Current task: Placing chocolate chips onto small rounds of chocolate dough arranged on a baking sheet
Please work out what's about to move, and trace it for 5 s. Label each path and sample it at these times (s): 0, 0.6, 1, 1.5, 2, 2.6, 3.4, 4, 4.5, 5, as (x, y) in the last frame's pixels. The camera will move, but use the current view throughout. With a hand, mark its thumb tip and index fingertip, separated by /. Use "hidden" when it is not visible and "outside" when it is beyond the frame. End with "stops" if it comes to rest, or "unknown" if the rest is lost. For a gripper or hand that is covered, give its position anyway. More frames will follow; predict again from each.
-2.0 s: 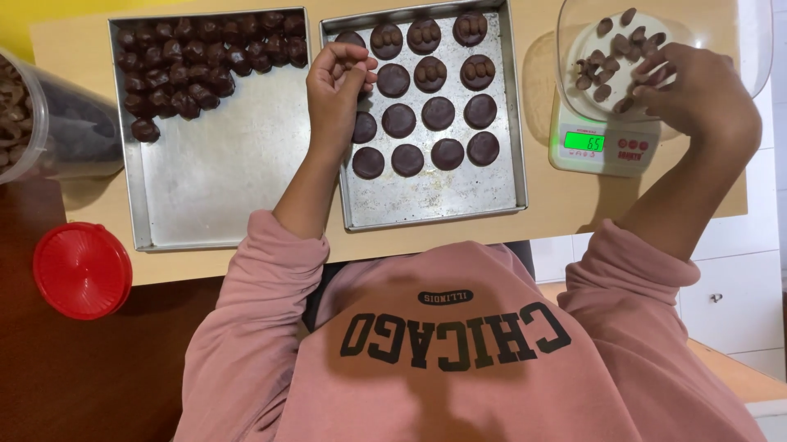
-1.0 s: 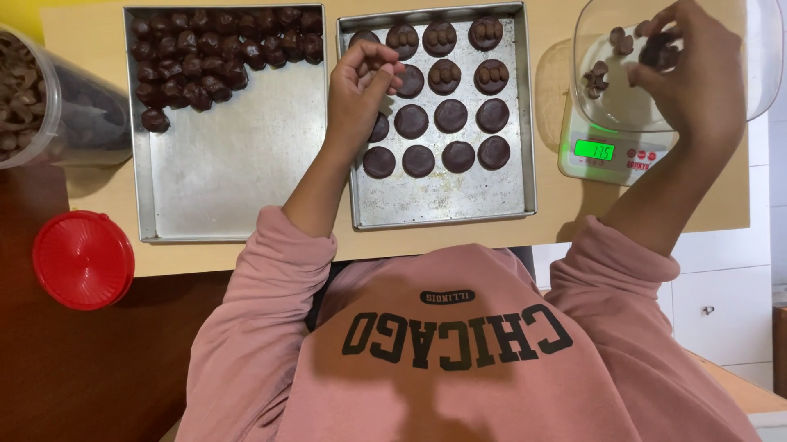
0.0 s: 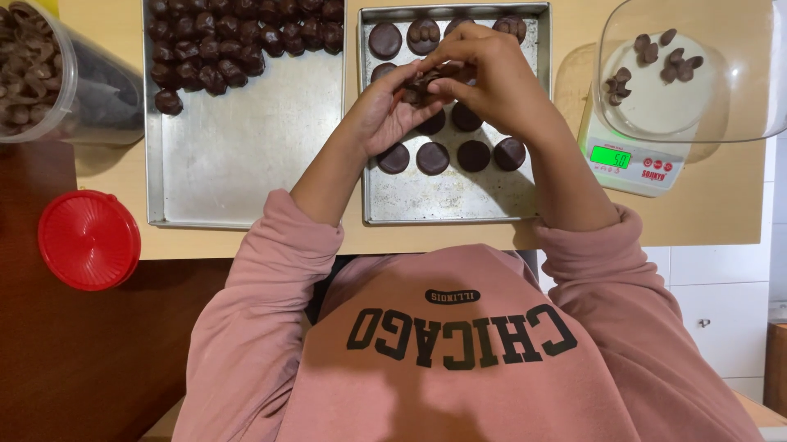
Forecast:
handful of chocolate chips: (418, 91) (408, 80) (393, 70) (384, 61) (382, 60) (381, 62) (389, 74) (381, 73) stops
chocolate chip: hidden (418, 58) (412, 40) hidden hidden hidden hidden (416, 76) stops
chocolate chip: hidden hidden hidden hidden hidden hidden (418, 42) (426, 71) stops
left hand: (419, 63)/(435, 65) (409, 51)/(430, 49) (403, 50)/(408, 39) (384, 40)/(391, 28) (382, 38)/(388, 26) (383, 38)/(389, 27) (398, 46)/(408, 35) (388, 45)/(402, 33) (387, 45)/(403, 33) (376, 39)/(401, 30)
right hand: (429, 89)/(418, 67) (422, 60)/(419, 47) (411, 47)/(411, 33) (423, 79)/(412, 67) (424, 78)/(411, 67) (424, 81)/(414, 70) (423, 45)/(417, 31) (427, 78)/(425, 63) stops

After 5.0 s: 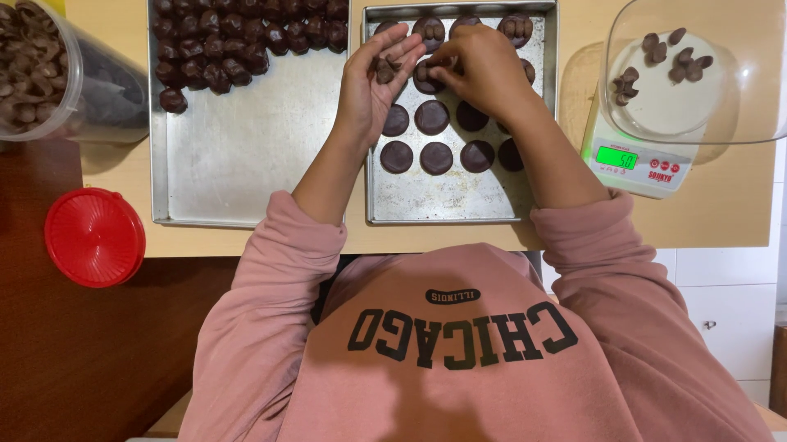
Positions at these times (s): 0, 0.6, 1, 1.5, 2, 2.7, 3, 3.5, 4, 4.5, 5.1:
handful of chocolate chips: (385, 70) (401, 78) (398, 80) (380, 71) (381, 71) (382, 71) (383, 71) (381, 70) (387, 73) (387, 70) (399, 83)
chocolate chip: hidden hidden (425, 50) (443, 54) (439, 73) (438, 73) (437, 74) hidden hidden hidden (439, 74)
chocolate chip: hidden hidden hidden hidden hidden hidden hidden hidden hidden (422, 53) (467, 92)
left hand: (380, 38)/(406, 29) (404, 54)/(418, 42) (408, 56)/(422, 34) (381, 40)/(399, 27) (384, 43)/(401, 28) (387, 43)/(403, 29) (386, 43)/(404, 30) (383, 43)/(399, 28) (395, 45)/(407, 36) (418, 51)/(423, 66) (409, 62)/(431, 34)
right hand: (430, 74)/(434, 65) (413, 58)/(403, 47) (436, 53)/(423, 42) (447, 60)/(442, 47) (437, 74)/(437, 66) (441, 79)/(437, 72) (442, 77)/(442, 73) (431, 74)/(438, 68) (417, 74)/(410, 68) (421, 61)/(428, 44) (471, 102)/(467, 76)

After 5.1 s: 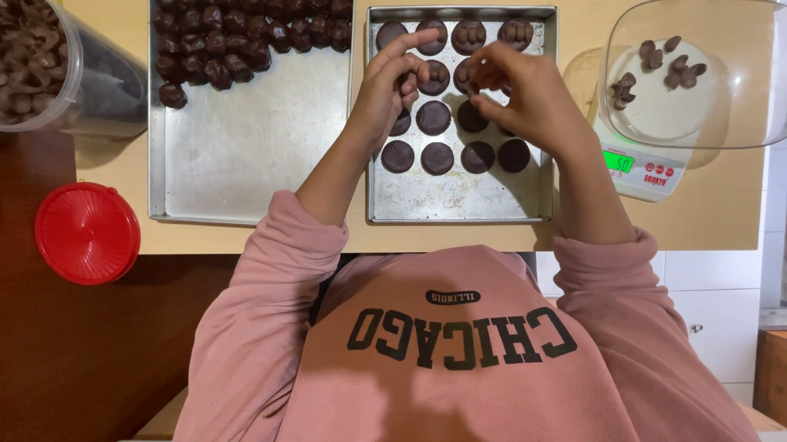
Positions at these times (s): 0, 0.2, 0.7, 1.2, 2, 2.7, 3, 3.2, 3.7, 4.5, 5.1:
handful of chocolate chips: (403, 82) hidden hidden hidden hidden (430, 93) (433, 97) (423, 90) (421, 89) (423, 88) (438, 94)
chocolate chip: (472, 92) (470, 114) (466, 114) (466, 117) hidden hidden hidden (467, 114) stops
chocolate chip: hidden hidden hidden hidden hidden (446, 78) (458, 88) (479, 102) (476, 112) stops
left hand: (415, 61)/(436, 34) (411, 71)/(429, 30) (415, 61)/(430, 32) (416, 63)/(432, 33) (443, 80)/(460, 59) (440, 79)/(456, 58) (443, 84)/(460, 63) (435, 72)/(453, 54) (434, 68)/(453, 53) (435, 70)/(455, 53) (435, 62)/(466, 56)
right hand: (476, 102)/(473, 76) (479, 125)/(468, 97) (475, 123)/(462, 94) (473, 122)/(466, 116) (447, 91)/(446, 82) (460, 91)/(448, 74) (465, 98)/(457, 79) (482, 109)/(479, 90) (478, 121)/(471, 103) (484, 117)/(475, 106) (447, 103)/(454, 79)

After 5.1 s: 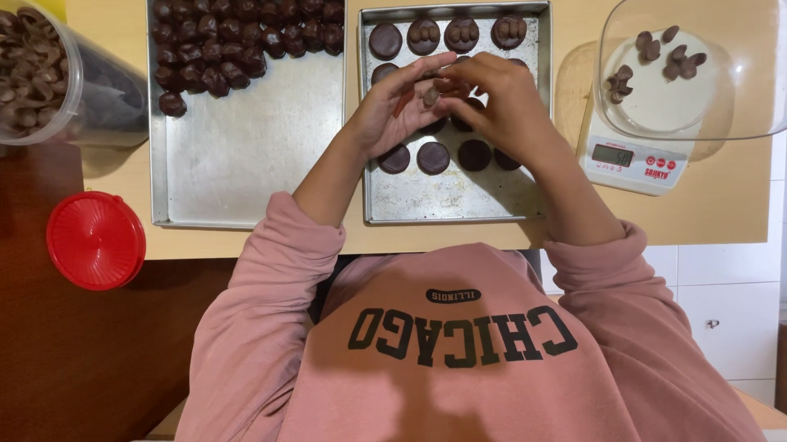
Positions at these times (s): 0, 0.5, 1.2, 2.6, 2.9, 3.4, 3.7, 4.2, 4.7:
handful of chocolate chips: (619, 83) (619, 83) (619, 83) (619, 83) (619, 83) (619, 83) (619, 83) (630, 72) (417, 106)
chocolate chip: (430, 97) (483, 70) (489, 85) (476, 112) (476, 112) (478, 113) (478, 113) (478, 113) hidden
left hand: (423, 64)/(456, 57) (399, 50)/(426, 29) (366, 41)/(379, 12) (382, 50)/(390, 36) (383, 51)/(391, 36) (383, 53)/(391, 37) (390, 58)/(398, 40) (392, 56)/(402, 40) (418, 63)/(440, 81)
right hand: (437, 104)/(443, 80) (484, 73)/(479, 66) (498, 86)/(486, 79) (487, 118)/(472, 106) (487, 119)/(472, 107) (496, 96)/(497, 89) (606, 96)/(625, 63) (627, 71)/(630, 66) (418, 113)/(409, 102)

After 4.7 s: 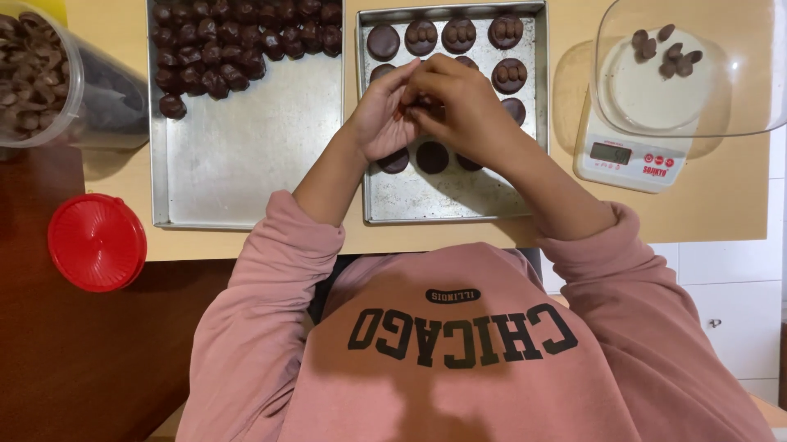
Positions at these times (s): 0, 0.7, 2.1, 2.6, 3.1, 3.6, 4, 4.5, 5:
handful of chocolate chips: (416, 104) (405, 91) (388, 77) (365, 67) (366, 67) (366, 68) (379, 71) (405, 97) (410, 91)
chocolate chip: hidden (438, 72) (440, 66) (414, 118) (414, 117) (417, 118) (417, 118) hidden hidden
left hand: (417, 62)/(439, 80) (430, 72)/(435, 59) (394, 61)/(415, 45) (364, 39)/(388, 28) (365, 43)/(389, 28) (366, 42)/(390, 28) (365, 38)/(406, 26) (401, 52)/(441, 62) (422, 64)/(437, 60)
right hand: (417, 112)/(408, 100) (442, 77)/(434, 57) (440, 70)/(435, 57) (414, 126)/(408, 113) (415, 127)/(410, 115) (420, 125)/(415, 112) (418, 125)/(414, 114) (417, 87)/(414, 77) (431, 67)/(433, 66)

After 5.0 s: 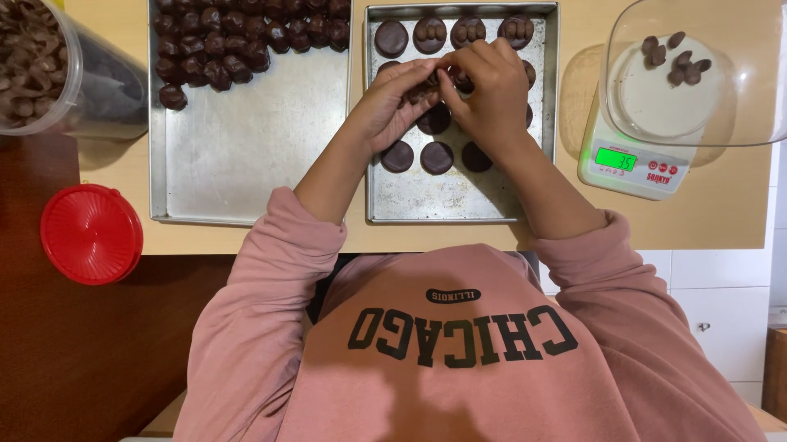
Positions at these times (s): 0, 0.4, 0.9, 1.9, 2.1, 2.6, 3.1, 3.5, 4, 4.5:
handful of chocolate chips: (419, 92) (411, 83) (413, 85) (416, 90) (413, 93) (420, 87) (409, 80) (408, 78) (397, 72) (397, 73)
chocolate chip: hidden hidden hidden hidden hidden (445, 58) (443, 63) (452, 69) (434, 116) (434, 117)
left hand: (432, 65)/(447, 60) (435, 74)/(441, 60) (438, 77)/(439, 68) (413, 51)/(443, 62) (411, 51)/(445, 63) (432, 66)/(442, 53) (441, 72)/(443, 67) (417, 53)/(433, 56) (400, 45)/(421, 43) (400, 46)/(421, 43)
right hand: (441, 68)/(443, 67) (445, 67)/(438, 60) (436, 80)/(438, 68) (441, 73)/(441, 63) (423, 88)/(430, 71) (450, 59)/(445, 57) (444, 63)/(445, 60) (452, 77)/(453, 64) (440, 126)/(439, 109) (438, 124)/(438, 113)

